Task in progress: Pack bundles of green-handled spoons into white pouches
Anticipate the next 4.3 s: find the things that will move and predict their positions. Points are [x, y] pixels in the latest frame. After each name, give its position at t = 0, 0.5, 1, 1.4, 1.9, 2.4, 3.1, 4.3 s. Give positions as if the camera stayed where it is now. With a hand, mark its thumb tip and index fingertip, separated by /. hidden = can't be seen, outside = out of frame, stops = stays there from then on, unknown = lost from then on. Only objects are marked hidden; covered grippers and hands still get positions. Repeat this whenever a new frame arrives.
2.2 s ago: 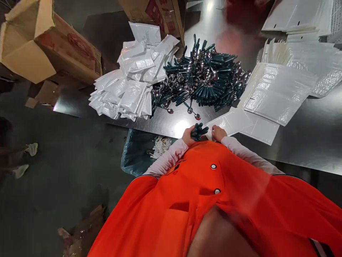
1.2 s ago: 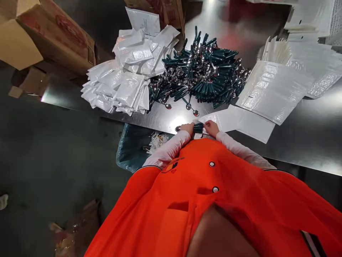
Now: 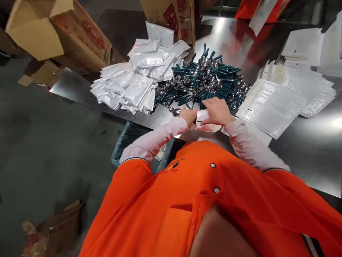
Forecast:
bundle of green-handled spoons: [181, 113] [189, 118] [196, 115] [192, 131] [198, 123] hidden hidden hidden
white padded pouch: [207, 121] [189, 130] [193, 130] [197, 136] [198, 131] [197, 128] [194, 127] [188, 128]
left hand: [194, 117]/[194, 115] [192, 107]/[206, 95] [190, 121]/[194, 111] [184, 132]/[189, 132] [191, 120]/[192, 119] [195, 113]/[197, 113] [198, 116]/[196, 112] [180, 119]/[179, 118]
right hand: [198, 120]/[200, 112] [184, 128]/[182, 119] [189, 134]/[189, 126] [201, 128]/[196, 131] [210, 119]/[199, 121] [207, 112]/[201, 119] [195, 117]/[196, 120] [192, 119]/[195, 120]

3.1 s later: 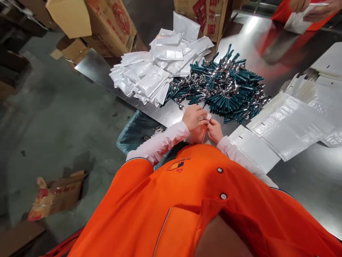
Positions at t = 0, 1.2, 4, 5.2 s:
left hand: [206, 120]/[205, 116] [187, 119]/[186, 118] [180, 94]/[175, 87] [176, 118]/[176, 118]
right hand: [203, 121]/[204, 123] [200, 122]/[202, 124] [203, 131]/[204, 133] [191, 124]/[191, 126]

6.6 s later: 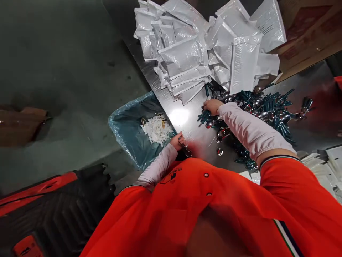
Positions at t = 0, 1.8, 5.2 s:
bundle of green-handled spoons: [183, 145] [208, 137] hidden
left hand: [182, 130]/[182, 136] [215, 143]/[213, 138] unknown
right hand: [208, 113]/[206, 112] [218, 144]/[214, 147] unknown

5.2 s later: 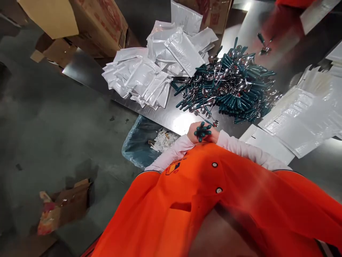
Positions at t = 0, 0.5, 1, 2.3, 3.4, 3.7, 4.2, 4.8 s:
bundle of green-handled spoons: hidden [200, 133] [189, 129] [188, 126] [216, 131] [242, 139] [221, 136] [221, 135]
white padded pouch: [267, 145] [267, 145] [267, 145] [267, 145] [267, 145] [267, 145] [266, 148] [247, 142]

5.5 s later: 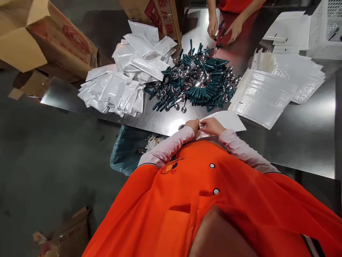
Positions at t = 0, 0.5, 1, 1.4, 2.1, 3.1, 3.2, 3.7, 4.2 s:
bundle of green-handled spoons: [191, 127] [192, 124] [194, 121] [191, 122] [191, 116] hidden hidden hidden hidden
white padded pouch: [222, 123] [203, 131] [191, 132] [192, 129] [192, 120] [192, 114] [191, 120] [186, 122] [186, 122]
white adhesive backing strip: hidden hidden hidden hidden hidden hidden hidden [173, 104] [156, 129]
left hand: [198, 129]/[198, 123] [196, 117]/[201, 107] [186, 126]/[192, 115] [184, 121]/[186, 117] [183, 111]/[185, 110] [178, 99]/[181, 97] [184, 104]/[187, 102] [165, 98]/[170, 102] [168, 119]/[168, 120]

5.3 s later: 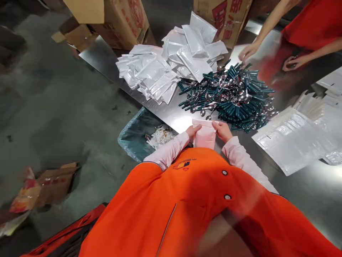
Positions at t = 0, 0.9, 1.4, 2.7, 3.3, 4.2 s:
white padded pouch: [205, 135] [164, 94] [164, 94] hidden hidden hidden
right hand: [211, 122]/[210, 123] [182, 89]/[182, 83] [192, 100]/[189, 95] [200, 132]/[198, 132] [232, 158]/[227, 158] [234, 141]/[231, 140]

